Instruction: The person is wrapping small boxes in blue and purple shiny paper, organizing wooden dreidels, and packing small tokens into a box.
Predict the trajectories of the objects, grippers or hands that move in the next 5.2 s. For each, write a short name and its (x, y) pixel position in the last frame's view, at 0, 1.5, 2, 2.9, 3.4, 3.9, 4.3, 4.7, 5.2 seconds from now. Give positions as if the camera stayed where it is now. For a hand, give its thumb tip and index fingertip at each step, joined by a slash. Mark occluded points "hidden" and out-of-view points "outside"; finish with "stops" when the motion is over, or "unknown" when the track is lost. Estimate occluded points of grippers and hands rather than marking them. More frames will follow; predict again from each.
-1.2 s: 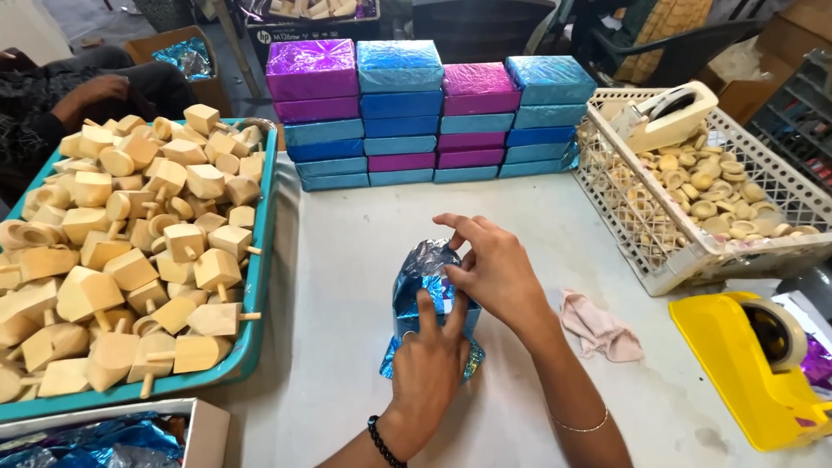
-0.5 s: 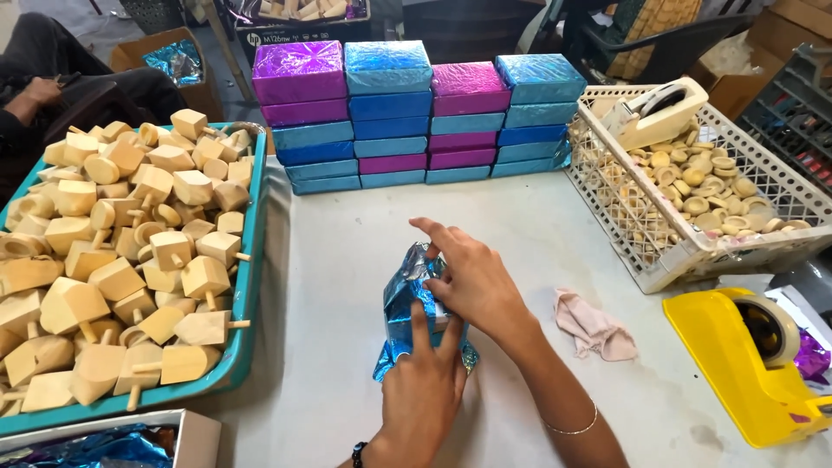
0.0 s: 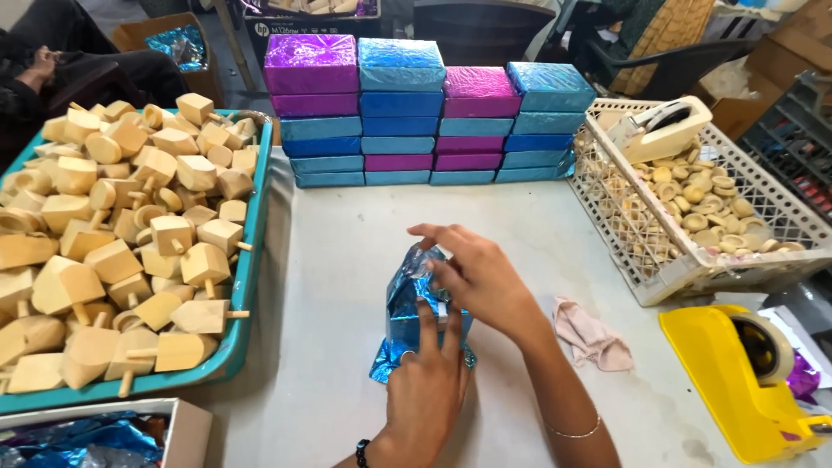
small box in shiny blue wrapping paper: (424, 319) (437, 307) (428, 319) (426, 329) (421, 326) (423, 331) (422, 325) (438, 330) (428, 335)
left hand: (462, 359)/(451, 301) (448, 345)/(458, 285) (449, 354)/(451, 297) (446, 359)/(451, 310) (434, 361)/(449, 313) (440, 371)/(452, 318) (434, 368)/(442, 314) (427, 328)/(421, 298) (397, 288)/(392, 302)

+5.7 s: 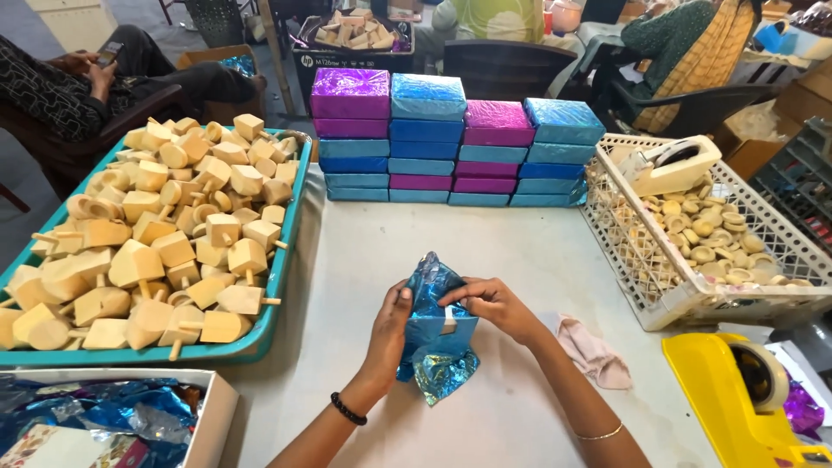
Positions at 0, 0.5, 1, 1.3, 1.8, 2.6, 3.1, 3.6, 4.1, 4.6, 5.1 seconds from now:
left hand: (404, 289)/(421, 280) (427, 300)/(436, 293) (428, 301)/(422, 276) (425, 306)/(413, 271) (424, 304)/(415, 275) (415, 294)/(414, 282) (418, 295)/(417, 279) (422, 293)/(422, 286) (424, 330)/(432, 291) (417, 310)/(420, 290) (416, 328)/(409, 302)
right hand: (467, 306)/(445, 307) (470, 303)/(469, 293) (466, 307)/(461, 289) (465, 302)/(454, 256) (464, 299)/(455, 273) (448, 293)/(451, 276) (449, 293)/(453, 277) (456, 295)/(459, 282) (461, 298)/(458, 286) (535, 337)/(527, 312) (797, 425)/(793, 420)

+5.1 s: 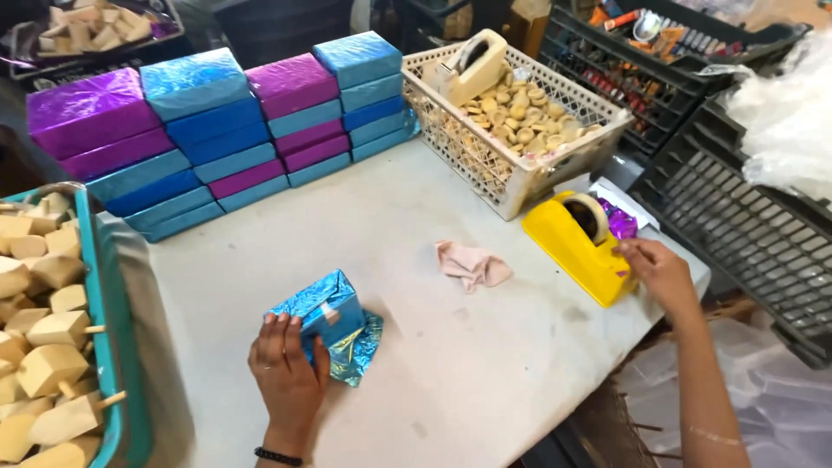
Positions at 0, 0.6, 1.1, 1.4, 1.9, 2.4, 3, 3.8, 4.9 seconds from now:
small box in shiny blue wrapping paper: (326, 322) (325, 313) (324, 320) (323, 316) (321, 320) (321, 320) (322, 323) (304, 314) (317, 327)
left hand: (316, 336)/(294, 317) (319, 333)/(298, 310) (315, 340)/(297, 319) (312, 336)/(298, 317) (314, 340)/(302, 318) (314, 338)/(301, 318) (312, 342)/(297, 323) (311, 339)/(277, 317) (308, 345)/(265, 305)
right hand: (634, 244)/(632, 241) (651, 265)/(645, 265) (594, 268)/(593, 257) (360, 281)/(356, 239) (311, 302)/(305, 254) (319, 305)/(323, 272) (317, 296)/(335, 271) (409, 467)/(380, 450) (642, 255)/(646, 247)

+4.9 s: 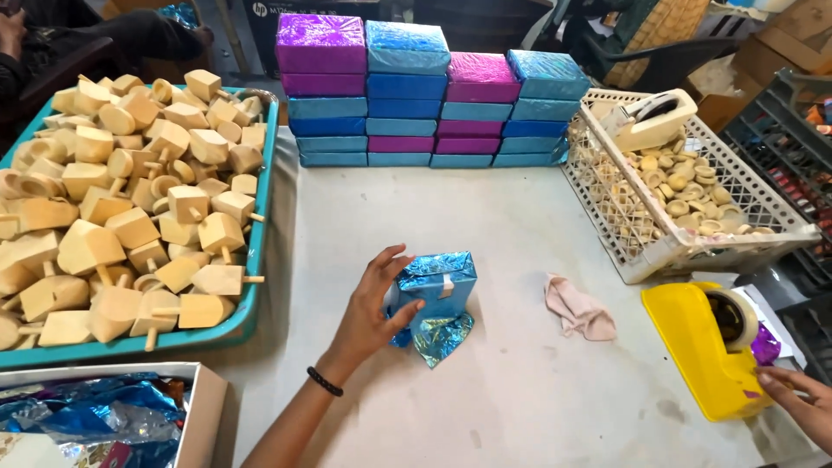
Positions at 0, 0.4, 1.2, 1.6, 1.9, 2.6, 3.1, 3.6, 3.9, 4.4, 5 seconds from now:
small box in shiny blue wrapping paper: (435, 292) (435, 295) (433, 293) (419, 282) (419, 280) (412, 278) (414, 278) (410, 281) (400, 264) stops
left hand: (419, 304)/(403, 253) (414, 301)/(403, 273) (415, 296)/(404, 273) (414, 296)/(397, 278) (417, 298)/(401, 281) (411, 298)/(393, 281) (410, 299)/(393, 281) (406, 296)/(388, 277) (373, 243)/(348, 230) (361, 240)/(356, 240) (379, 313)/(377, 301)
right hand: (759, 378)/(765, 371) (793, 385)/(785, 381) (790, 389)/(800, 390) (460, 277)/(461, 241) (424, 259)/(445, 219) (426, 257)/(446, 220) (414, 267)/(420, 215) (426, 257)/(415, 223) (447, 269)/(449, 244) (434, 276)/(440, 263) (449, 297)/(443, 285)

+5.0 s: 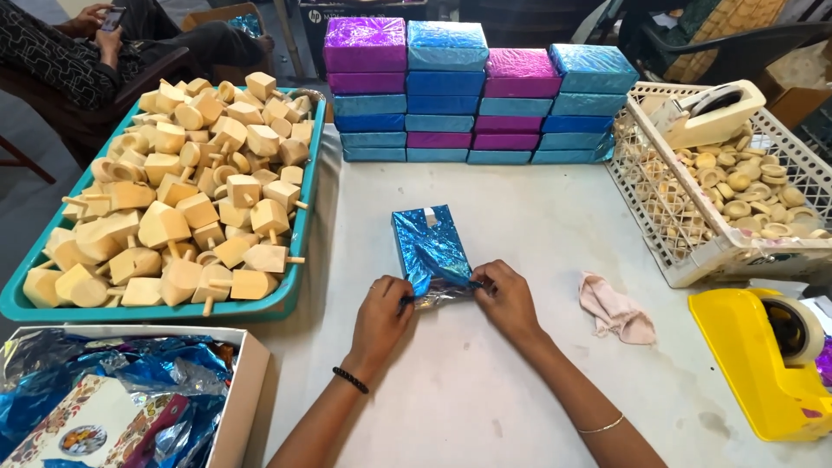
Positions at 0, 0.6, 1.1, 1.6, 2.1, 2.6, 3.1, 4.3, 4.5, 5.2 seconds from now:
small box in shiny blue wrapping paper: (432, 252) (432, 254) (431, 267) (454, 268) (452, 260) (455, 259) (457, 269) (458, 265) (458, 263) (460, 270)
left hand: (411, 303)/(409, 291) (417, 315)/(425, 305) (401, 239)/(397, 223) (401, 254)/(390, 273) (424, 243)/(424, 250) (439, 267)/(427, 239) (457, 263)/(446, 246) (489, 294)/(477, 248) (489, 290)/(477, 247) (492, 295)/(479, 253)
right hand: (481, 291)/(476, 280) (453, 296)/(445, 274) (464, 322)/(460, 311) (452, 335)/(470, 297) (476, 275)/(475, 261) (475, 284)/(493, 231) (473, 262)/(479, 236) (534, 236)/(510, 213) (535, 275)/(503, 245) (515, 237)/(490, 233)

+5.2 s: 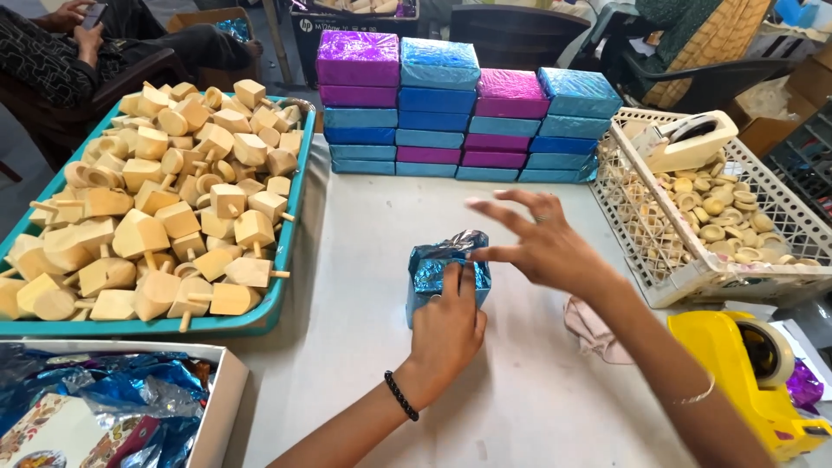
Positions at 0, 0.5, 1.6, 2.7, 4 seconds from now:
left hand: (477, 309)/(465, 266) (475, 317)/(469, 269) (442, 274)/(445, 249) (428, 261)/(431, 257) (432, 250)/(427, 245)
right hand: (501, 251)/(476, 246) (465, 254)/(467, 260) (477, 274)/(461, 269) (471, 269)/(466, 236) (464, 248)/(465, 240)

